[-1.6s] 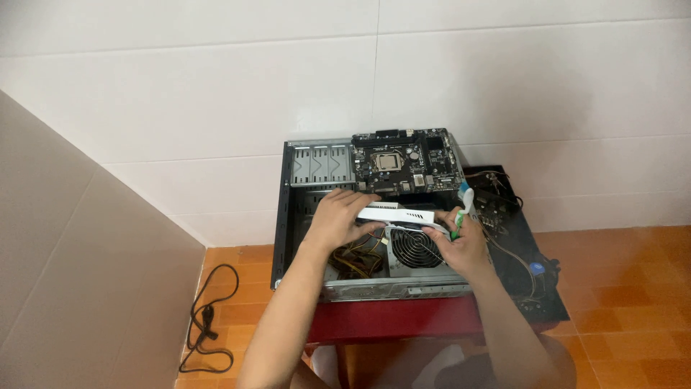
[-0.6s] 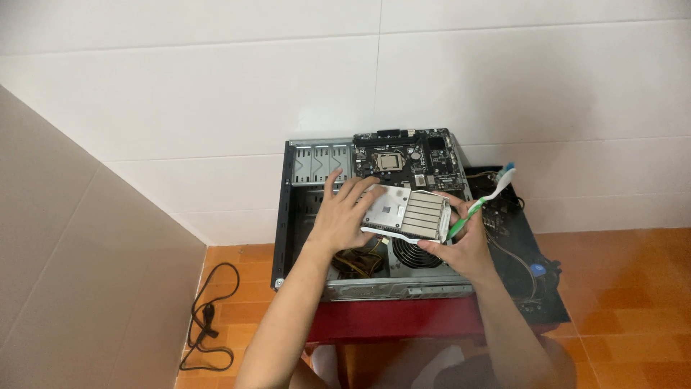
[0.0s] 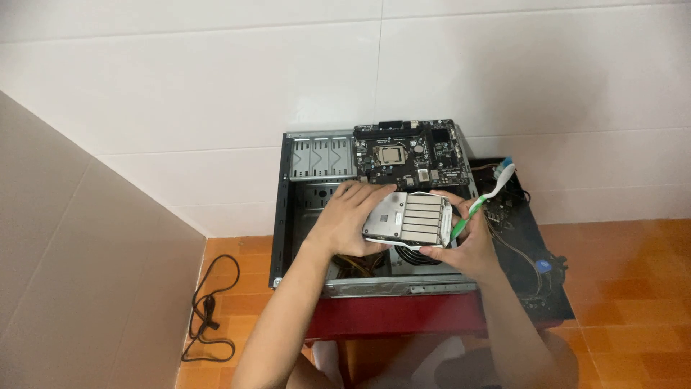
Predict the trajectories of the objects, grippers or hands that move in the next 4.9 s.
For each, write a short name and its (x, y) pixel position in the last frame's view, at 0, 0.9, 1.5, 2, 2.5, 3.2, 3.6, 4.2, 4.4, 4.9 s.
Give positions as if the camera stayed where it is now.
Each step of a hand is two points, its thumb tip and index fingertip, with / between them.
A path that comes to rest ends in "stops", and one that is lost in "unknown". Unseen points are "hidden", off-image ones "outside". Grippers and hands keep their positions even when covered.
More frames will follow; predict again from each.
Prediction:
white graphics card cooler with silver heatsink: (387, 217) (377, 196) (378, 196) (377, 194) (381, 196) (377, 193) (366, 184) (369, 188) (378, 197) (377, 196)
green and white toothbrush: (480, 201) (429, 206) (433, 204) (442, 201) (447, 194) (430, 205) (438, 203) (440, 202) (425, 205) (428, 204)
left hand: (386, 248)/(392, 187) (369, 222)/(374, 167) (369, 221)/(378, 170) (370, 215)/(375, 166) (371, 214)/(381, 170) (368, 214)/(376, 166) (367, 207)/(359, 159) (368, 212)/(365, 161) (370, 217)/(380, 170) (370, 215)/(380, 170)
right hand: (422, 251)/(461, 219) (432, 218)/(437, 244) (437, 215)/(439, 242) (444, 210)/(441, 239) (451, 205)/(446, 234) (433, 215)/(435, 239) (440, 211)/(437, 237) (441, 208)/(438, 232) (430, 213)/(432, 240) (430, 214)/(436, 240)

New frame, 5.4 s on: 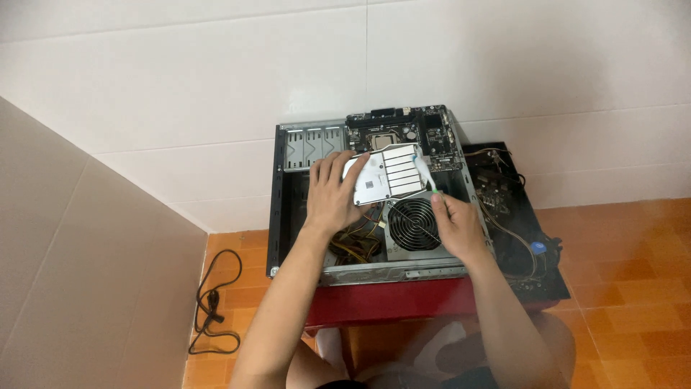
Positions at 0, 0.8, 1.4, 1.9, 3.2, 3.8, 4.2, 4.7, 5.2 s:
green and white toothbrush: (434, 189) (428, 191) (430, 189) (426, 192) (418, 204) (426, 199) (431, 195) stops
left hand: (368, 202)/(367, 152) (366, 198)/(362, 150) (367, 206)/(379, 160) (368, 202)/(377, 159) (368, 200)/(367, 151) stops
right hand: (436, 193)/(439, 225) (433, 200)/(432, 224) (434, 196)/(438, 226) (427, 201)/(432, 226) (421, 208)/(434, 235) (426, 203)/(436, 232) (429, 202)/(439, 231) (434, 197)/(439, 226) (432, 196)/(439, 225)

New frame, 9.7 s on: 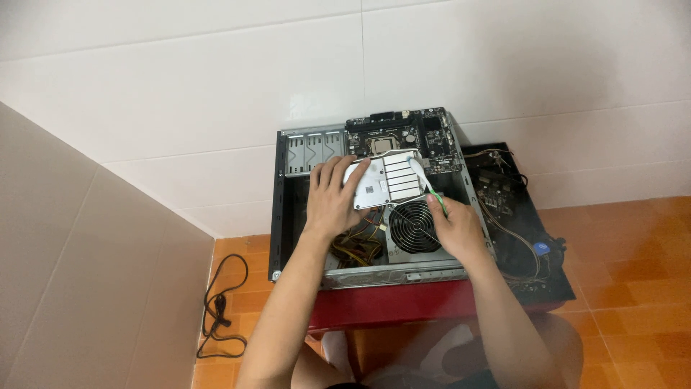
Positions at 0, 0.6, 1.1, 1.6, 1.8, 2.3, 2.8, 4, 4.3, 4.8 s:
green and white toothbrush: (432, 191) (435, 190) (427, 195) (435, 190) (425, 198) (429, 196) (433, 192) (419, 201) (433, 192) (429, 191)
left hand: (366, 205)/(368, 159) (365, 206)/(370, 160) (364, 204)/(364, 157) (364, 202)/(355, 153) (364, 201)/(356, 152) (364, 200)/(352, 152) (364, 204)/(357, 154) (365, 208)/(367, 161) (364, 210)/(371, 162) (364, 207)/(373, 163)
right hand: (433, 197)/(439, 228) (434, 196)/(439, 227) (427, 201)/(436, 231) (438, 196)/(440, 226) (424, 205)/(431, 231) (428, 200)/(434, 229) (433, 197)/(439, 229) (421, 207)/(431, 235) (433, 197)/(437, 228) (430, 200)/(433, 229)

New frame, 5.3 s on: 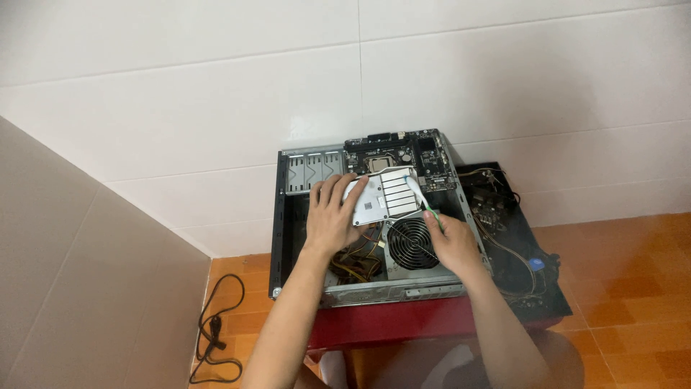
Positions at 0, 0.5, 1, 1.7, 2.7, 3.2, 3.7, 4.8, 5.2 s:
white graphics card cooler with silver heatsink: (368, 202) (359, 195) (362, 197) (383, 215) (390, 223) (407, 192) (400, 192) (386, 193) (387, 193)
green and white toothbrush: (429, 207) (419, 214) (420, 214) (446, 208) (422, 197) (451, 193) (438, 198) (438, 208) (423, 207)
left hand: (363, 222)/(366, 177) (361, 216)/(354, 170) (363, 218)/(357, 171) (368, 233)/(389, 194) (358, 203)/(374, 180) (377, 213)/(375, 184) (389, 244)/(372, 174) (369, 222)/(366, 174) (370, 222)/(368, 174)
right hand: (429, 214)/(434, 244) (422, 221)/(427, 246) (420, 219)/(427, 247) (427, 216)/(442, 229) (395, 243)/(420, 225) (401, 216)/(434, 215) (386, 241)/(421, 220) (421, 221)/(429, 237) (429, 209)/(422, 233)

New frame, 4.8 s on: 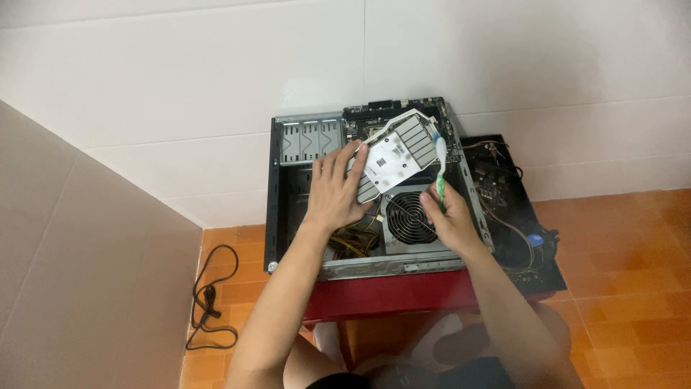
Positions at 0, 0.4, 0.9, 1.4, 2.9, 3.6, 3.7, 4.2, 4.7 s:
green and white toothbrush: (441, 180) (424, 179) (427, 175) (437, 174) (422, 182) (431, 175) (431, 175) (422, 180) (422, 181)
right hand: (422, 193)/(429, 210) (431, 181)/(422, 206) (430, 183)/(423, 202) (442, 179)/(431, 203) (427, 190)/(426, 212) (434, 185)/(431, 209) (437, 183)/(432, 207) (427, 189)/(427, 216) (427, 191)/(424, 215)

